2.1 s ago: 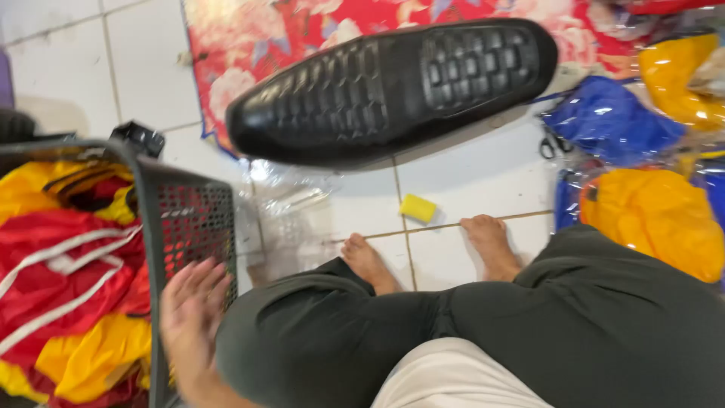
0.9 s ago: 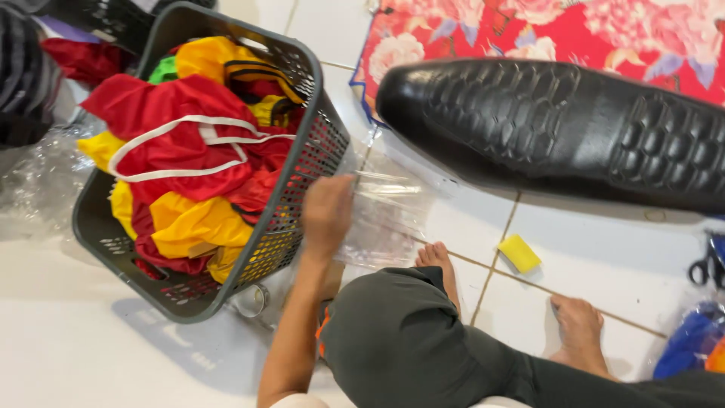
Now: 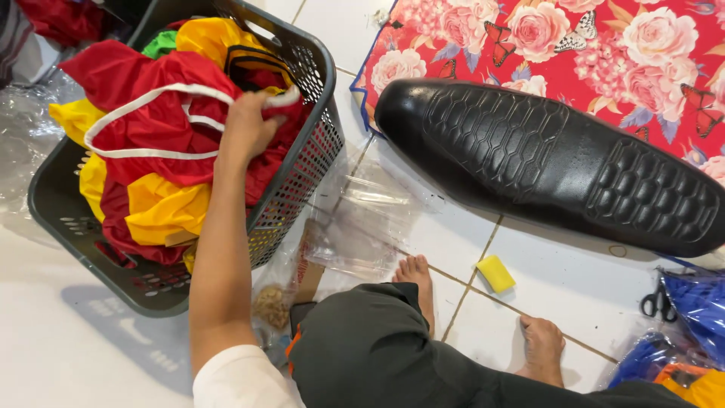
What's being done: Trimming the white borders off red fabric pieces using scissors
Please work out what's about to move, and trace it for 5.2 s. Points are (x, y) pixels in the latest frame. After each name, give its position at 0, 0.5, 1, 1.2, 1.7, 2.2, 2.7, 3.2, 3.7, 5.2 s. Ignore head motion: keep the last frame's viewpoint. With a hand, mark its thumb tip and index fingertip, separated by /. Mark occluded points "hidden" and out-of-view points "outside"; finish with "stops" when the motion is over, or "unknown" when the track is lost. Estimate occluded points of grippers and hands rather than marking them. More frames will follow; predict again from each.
red fabric piece with white border: (170, 127) (505, 292) outside outside outside outside outside outside outside outside
left hand: (277, 119)/(269, 109) (700, 272)/(676, 200) outside outside outside outside outside outside outside outside

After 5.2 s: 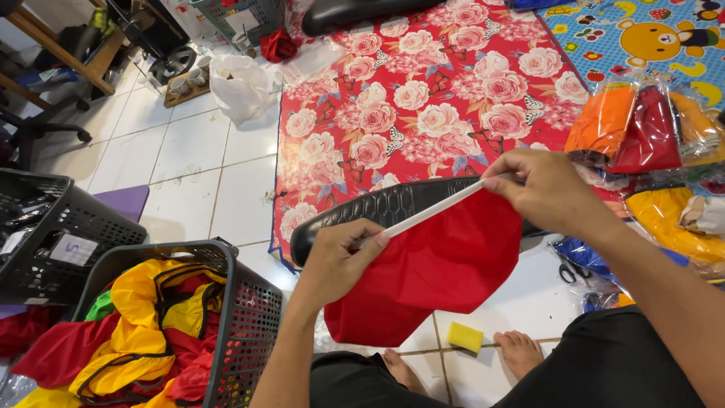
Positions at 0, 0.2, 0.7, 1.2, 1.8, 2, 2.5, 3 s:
red fabric piece with white border: (428, 263) (435, 264) (427, 300) (439, 293) (436, 292) (441, 303) (443, 303) (375, 255)
left hand: (383, 240)/(391, 244) (394, 247)/(406, 248) (424, 270)/(433, 263) (394, 268)/(400, 262) (396, 267)/(400, 252) (404, 263)/(407, 263) (412, 255)/(421, 253) (305, 219)/(302, 207)
right hand: (492, 186)/(490, 182) (489, 196)/(479, 197) (448, 264)/(444, 255) (481, 226)/(476, 225) (483, 232)/(471, 231) (477, 229)/(470, 230) (446, 246)/(445, 248) (509, 244)/(513, 240)

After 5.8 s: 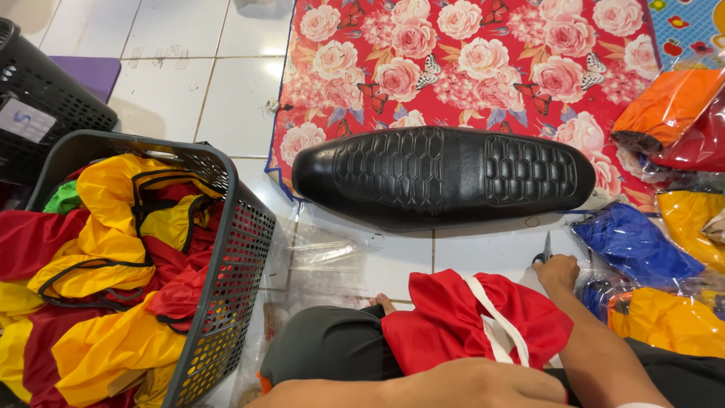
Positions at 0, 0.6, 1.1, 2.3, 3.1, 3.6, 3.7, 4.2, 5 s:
red fabric piece with white border: (476, 323) (462, 340) (469, 327) (441, 246) (504, 312) (518, 289) (506, 276) (492, 281) (474, 260)
black-handled scissors: (546, 253) (564, 209) (615, 273) (546, 262) (602, 234) (565, 264) (564, 265) (561, 266) (590, 245)
left hand: outside outside (486, 270)/(496, 264) (490, 258)/(505, 251) (527, 283)/(544, 276) (510, 256)/(523, 244) (511, 259)/(524, 249) (506, 259)/(522, 254) (512, 259)/(523, 250)
right hand: (537, 263)/(551, 269) (590, 224)/(597, 217) (624, 318)/(636, 271) (563, 309)/(581, 274) (598, 277)/(609, 236) (591, 318)/(608, 266) (592, 317)/(608, 268) (594, 319)/(604, 272) (612, 298)/(629, 251)

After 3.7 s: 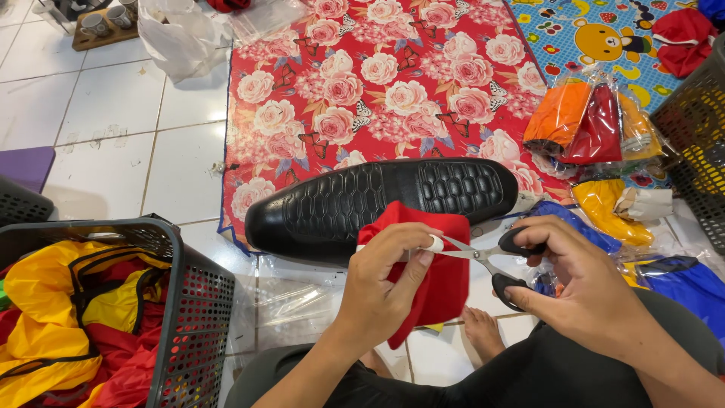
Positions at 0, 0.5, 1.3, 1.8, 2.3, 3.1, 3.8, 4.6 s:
red fabric piece with white border: (428, 272) (418, 279) (400, 264) (425, 283) (386, 240) (410, 258) (418, 268) (451, 290)
black-handled scissors: (486, 256) (485, 258) (504, 235) (487, 254) (491, 237) (486, 255) (484, 254) (543, 211)
left hand: (429, 257)/(436, 246) (426, 258)/(434, 250) (430, 256)/(434, 246) (429, 254)/(433, 244) (427, 260)/(440, 246) (424, 260)/(438, 247) (422, 260)/(438, 247) (454, 265)/(459, 258)
right hand: (514, 295)/(514, 250) (517, 296)/(513, 254) (527, 275)/(529, 233) (519, 289)/(516, 245) (521, 280)/(520, 237) (520, 289)/(515, 245) (519, 287)/(507, 245) (553, 253)/(551, 201)

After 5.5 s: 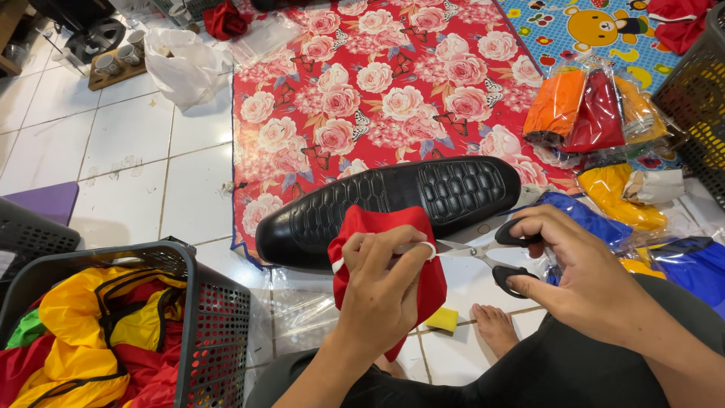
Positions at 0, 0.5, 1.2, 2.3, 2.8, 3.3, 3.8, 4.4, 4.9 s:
red fabric piece with white border: (399, 263) (415, 280) (422, 292) (433, 281) (421, 269) (429, 274) (420, 266) (420, 272) (414, 268)
black-handled scissors: (483, 253) (468, 255) (470, 241) (469, 242) (462, 249) stops
left hand: (423, 266)/(431, 255) (418, 254)/(426, 246) (416, 250)/(420, 243) (417, 247)/(418, 239) (418, 249)/(421, 241) (419, 250)/(422, 246) (418, 250)/(422, 244) (412, 252)/(425, 246) (408, 251)/(423, 245)
right hand: (517, 285)/(512, 241) (500, 293)/(483, 251) (489, 269)/(508, 227) (497, 281)/(495, 236) (492, 287)/(490, 244) (486, 290)/(481, 258) (486, 292)/(484, 258) (487, 287)/(489, 266) (486, 279)/(493, 260)

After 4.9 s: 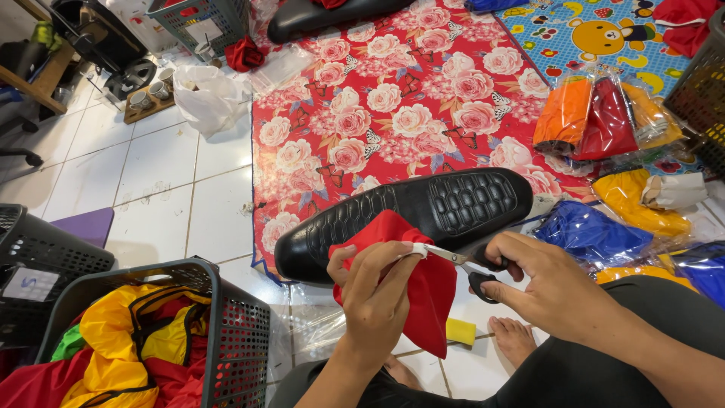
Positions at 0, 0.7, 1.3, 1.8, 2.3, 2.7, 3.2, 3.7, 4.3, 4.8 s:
red fabric piece with white border: (415, 279) (428, 286) (443, 302) (438, 297) stops
black-handled scissors: (463, 261) (478, 248) (467, 253) stops
right hand: (489, 289)/(495, 270) (494, 279)/(498, 258) (493, 278)/(496, 242) (490, 280)/(492, 245) (494, 275)/(494, 244) (493, 272)/(498, 247) (492, 274)/(500, 244) (489, 278)/(494, 248) (491, 274)/(495, 248) (493, 266)/(497, 244)

